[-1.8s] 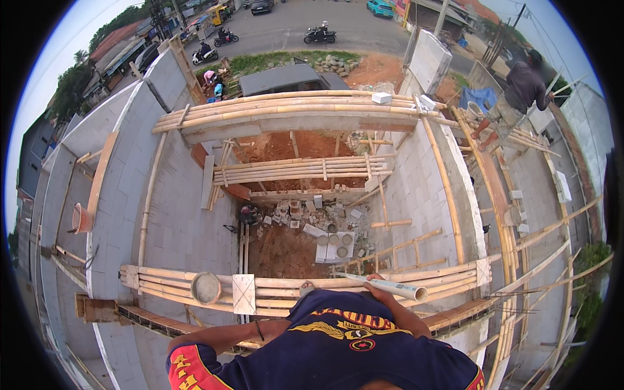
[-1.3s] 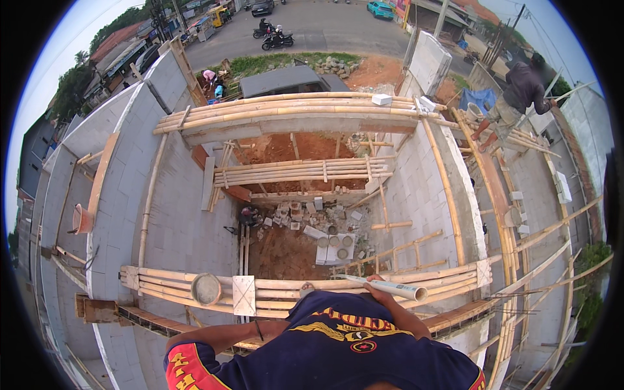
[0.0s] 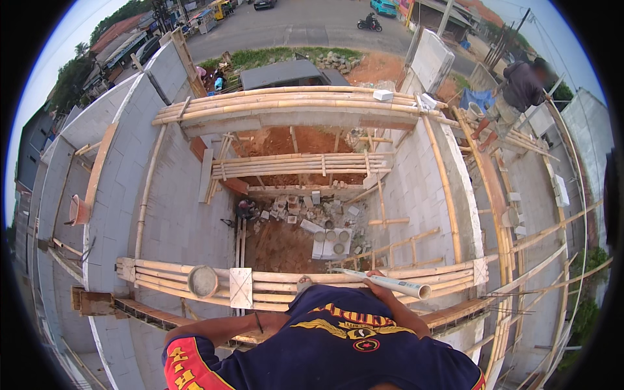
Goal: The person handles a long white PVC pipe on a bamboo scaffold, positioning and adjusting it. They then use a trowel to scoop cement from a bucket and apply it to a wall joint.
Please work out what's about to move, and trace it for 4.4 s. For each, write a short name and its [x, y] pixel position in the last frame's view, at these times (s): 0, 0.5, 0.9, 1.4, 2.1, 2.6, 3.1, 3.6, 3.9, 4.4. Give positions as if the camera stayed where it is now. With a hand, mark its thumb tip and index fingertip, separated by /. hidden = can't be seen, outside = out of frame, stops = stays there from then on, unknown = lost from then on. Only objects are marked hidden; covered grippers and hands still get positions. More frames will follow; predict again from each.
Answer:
left hand: [294, 337]/[301, 326] [292, 336]/[299, 325] [291, 337]/[298, 324] [290, 336]/[299, 325] [281, 335]/[289, 327] stops

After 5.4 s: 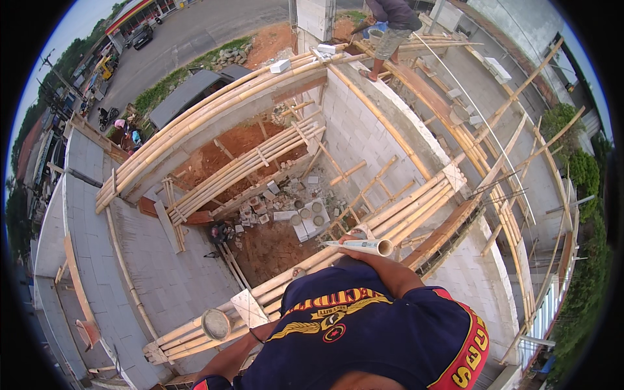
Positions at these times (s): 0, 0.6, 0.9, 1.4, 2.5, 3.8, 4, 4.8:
long white PVC pipe: [360, 246] [360, 246] [361, 246] [363, 247] [356, 252] [352, 234] [350, 229] [348, 222]
left hand: [292, 340]/[297, 330] [289, 341]/[294, 332] [289, 341]/[294, 332] [290, 341]/[295, 332] [364, 261]/[365, 233] [387, 248]/[382, 242] [373, 251]/[375, 243] [364, 242]/[366, 237]
right hand: [339, 251]/[342, 245] [339, 250]/[342, 244] [340, 250]/[343, 245] [340, 251]/[343, 245] [337, 260]/[336, 250] [344, 238]/[343, 243] stops

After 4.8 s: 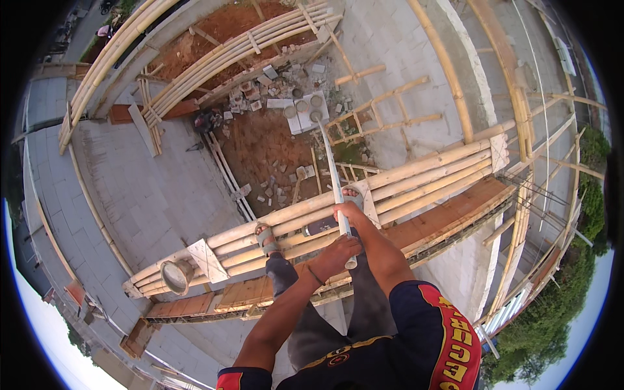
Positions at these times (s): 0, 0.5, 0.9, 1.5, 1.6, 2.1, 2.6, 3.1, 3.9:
long white PVC pipe: [338, 195] [331, 218] [285, 298] hidden hidden [119, 348] hidden hidden hidden
bucket of cement: [316, 116] [308, 132] hidden hidden hidden hidden hidden hidden hidden
left hand: [351, 257]/[356, 254] [345, 304]/[351, 298] [299, 355]/[292, 357] unknown
right hand: [332, 208]/[334, 211] [325, 233]/[328, 237] [281, 251]/[277, 259] outside outside unknown

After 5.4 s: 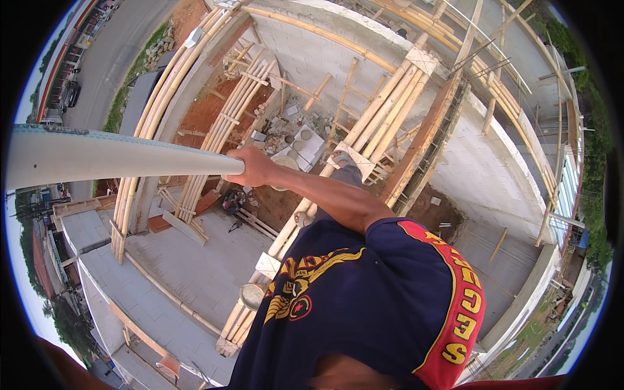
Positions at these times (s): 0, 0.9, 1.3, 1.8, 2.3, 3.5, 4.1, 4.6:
long white PVC pipe: [205, 164] outside [455, 2] [446, 4] [413, 4] [163, 182] [203, 244] [194, 255]
bucket of cement: [285, 169] [404, 74] [432, 50] [425, 39] [403, 95] stops
left hand: [136, 243]/[154, 244] [306, 219]/[303, 226] [311, 206]/[308, 214] [289, 224]/[288, 232] [291, 216]/[291, 223] unknown

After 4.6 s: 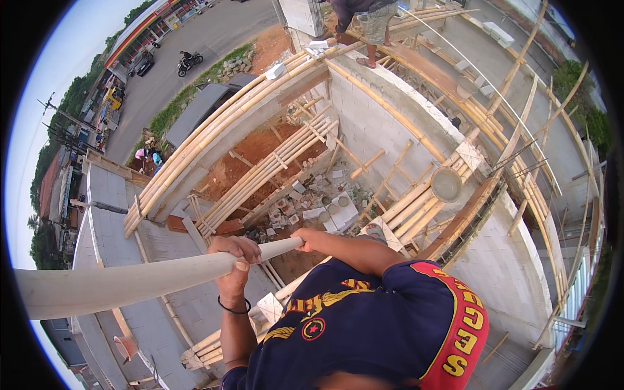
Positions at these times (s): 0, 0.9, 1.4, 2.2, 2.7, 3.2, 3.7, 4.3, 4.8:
long white PVC pipe: [224, 261] [319, 262] [321, 238] [324, 230] [323, 230] [323, 231] [324, 229] [322, 231] [316, 242]
left hand: [247, 264]/[234, 250] [328, 295]/[323, 289] [329, 272]/[330, 268] [335, 260]/[334, 255] [333, 266]/[334, 259] [333, 265]/[336, 260] [333, 256]/[331, 252] [332, 262]/[333, 256] [325, 261]/[320, 258]
right hand: [289, 236]/[290, 235] [311, 260]/[314, 264] [317, 257]/[318, 260] [323, 246]/[325, 249] [323, 251]/[325, 253] [322, 248]/[324, 251] [322, 242]/[323, 245] [323, 249]/[324, 252] [310, 257]/[310, 259]

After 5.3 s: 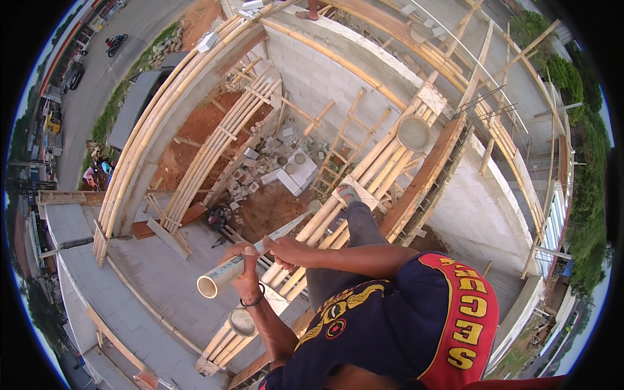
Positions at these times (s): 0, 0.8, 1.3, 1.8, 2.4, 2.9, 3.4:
long white PVC pipe: [258, 249] [187, 261] [209, 254] [220, 288] [186, 295] [74, 307] [208, 258]
bucket of cement: [315, 206] hidden hidden [309, 200] [295, 194] hidden hidden
left hand: [252, 248]/[250, 254] [264, 246]/[241, 216] [280, 233]/[273, 230] [209, 380]/[197, 358] [258, 223]/[251, 219] [241, 224]/[234, 227] [241, 236]/[242, 240]
right hand: [265, 244]/[271, 247] [204, 273]/[205, 263] [232, 332]/[153, 243] [247, 258]/[241, 242] [181, 340]/[182, 325] outside/[62, 321] [279, 250]/[241, 202]

